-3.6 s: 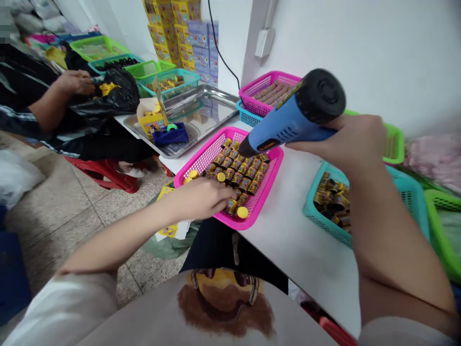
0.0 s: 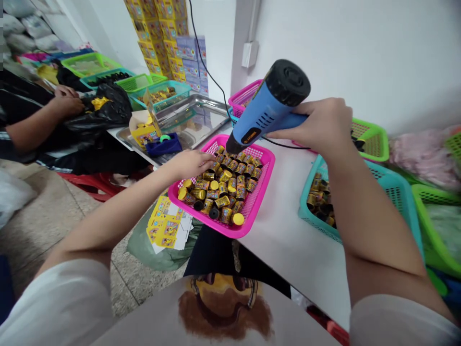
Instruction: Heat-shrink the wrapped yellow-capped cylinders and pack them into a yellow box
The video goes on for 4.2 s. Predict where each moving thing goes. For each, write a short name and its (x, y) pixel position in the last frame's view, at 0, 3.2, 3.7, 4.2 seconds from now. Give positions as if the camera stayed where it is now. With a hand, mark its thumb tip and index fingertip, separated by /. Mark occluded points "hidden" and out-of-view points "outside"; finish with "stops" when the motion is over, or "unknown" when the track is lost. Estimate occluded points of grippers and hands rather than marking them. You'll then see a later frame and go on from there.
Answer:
blue heat gun: (265, 110) hidden (294, 105) (287, 88)
left hand: (212, 164)/(215, 162) (206, 177)/(193, 183) (205, 185)/(195, 190) (227, 171)/(227, 175)

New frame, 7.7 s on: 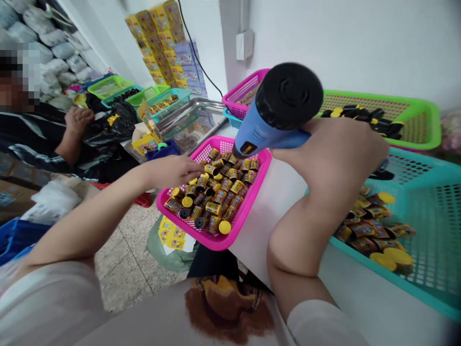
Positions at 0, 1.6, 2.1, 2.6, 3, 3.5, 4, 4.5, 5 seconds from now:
blue heat gun: (265, 119) (273, 126) (307, 97) (291, 118) (302, 102) (247, 114) (246, 118) (271, 92) (268, 32)
left hand: (203, 174)/(204, 176) (195, 160)/(194, 163) (250, 175)/(256, 167) (219, 155)/(219, 158) (227, 158)/(229, 162) (201, 155)/(205, 156) (174, 161)/(183, 157) (172, 202)/(168, 185) (177, 219)/(182, 207)
right hand: (264, 139)/(290, 136) (308, 118)/(304, 127) (303, 128)/(322, 114) (292, 141)/(310, 137) (301, 125)/(316, 120) (253, 134)/(262, 125) (247, 137)/(260, 131) (259, 122)/(285, 113) (265, 78)/(295, 56)

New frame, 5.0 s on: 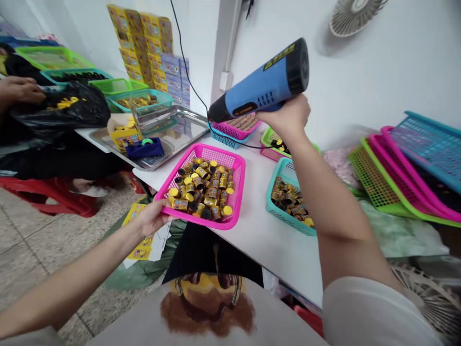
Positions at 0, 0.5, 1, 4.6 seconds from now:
blue heat gun: (259, 90) (227, 108) (202, 123) (190, 154)
pink basket of yellow-capped cylinders: (203, 185) (211, 202) (215, 204) hidden
left hand: (172, 210)/(176, 199) (181, 227)/(182, 218) (182, 223)/(183, 215) unknown
right hand: (256, 113)/(270, 107) (231, 129)/(239, 112) (212, 126)/(215, 120) unknown

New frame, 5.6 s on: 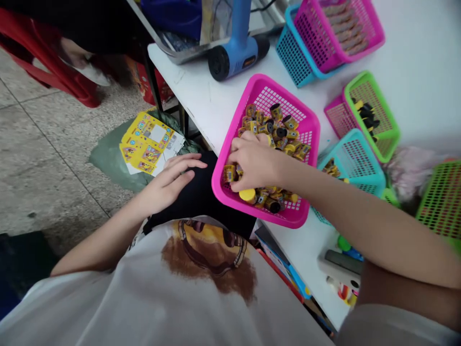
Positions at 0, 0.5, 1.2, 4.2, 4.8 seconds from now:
pink basket of yellow-capped cylinders: (267, 152) (267, 152) (267, 152) (274, 155) (282, 158)
teal plastic basket: (352, 173) (352, 173) (352, 173) outside outside
left hand: (196, 174)/(205, 167) (278, 180)/(277, 143) (298, 196)/(280, 145) (233, 153)/(239, 124) (295, 119)/(302, 91)
right hand: (230, 184)/(233, 168) (282, 190)/(301, 162) (287, 191)/(284, 193) (398, 215)/(388, 226) (385, 209)/(387, 229)

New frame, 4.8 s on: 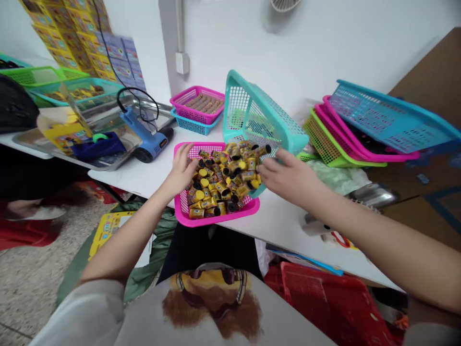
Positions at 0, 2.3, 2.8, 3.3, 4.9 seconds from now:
pink basket of yellow-capped cylinders: (215, 183) (243, 187) hidden hidden (274, 171)
teal plastic basket: (259, 130) hidden (313, 161) (257, 130) (262, 117)
left hand: (198, 162)/(195, 146) (209, 187)/(202, 171) unknown

